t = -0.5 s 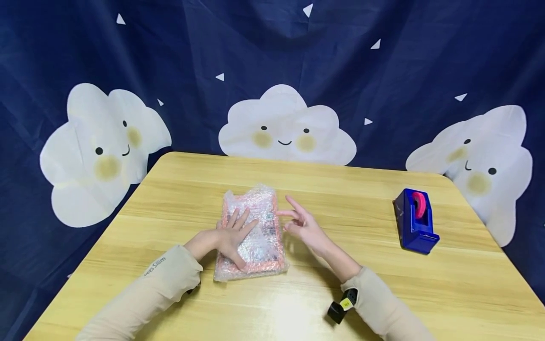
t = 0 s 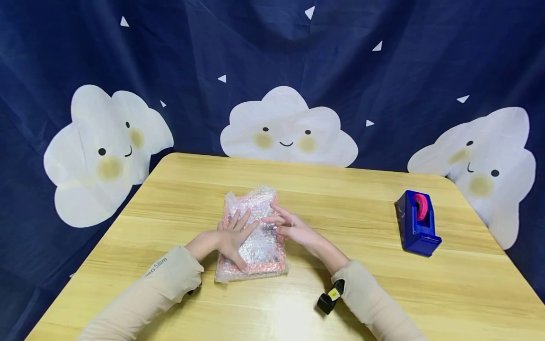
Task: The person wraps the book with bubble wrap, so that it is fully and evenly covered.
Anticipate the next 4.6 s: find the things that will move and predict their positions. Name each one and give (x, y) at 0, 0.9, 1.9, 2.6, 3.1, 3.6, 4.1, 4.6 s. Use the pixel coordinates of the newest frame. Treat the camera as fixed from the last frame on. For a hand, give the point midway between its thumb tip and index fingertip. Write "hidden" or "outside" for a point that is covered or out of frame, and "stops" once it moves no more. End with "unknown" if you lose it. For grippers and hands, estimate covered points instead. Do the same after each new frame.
right hand: (272, 217) (272, 219) (273, 218) (275, 217) (254, 218) (256, 215) (261, 218) (259, 220)

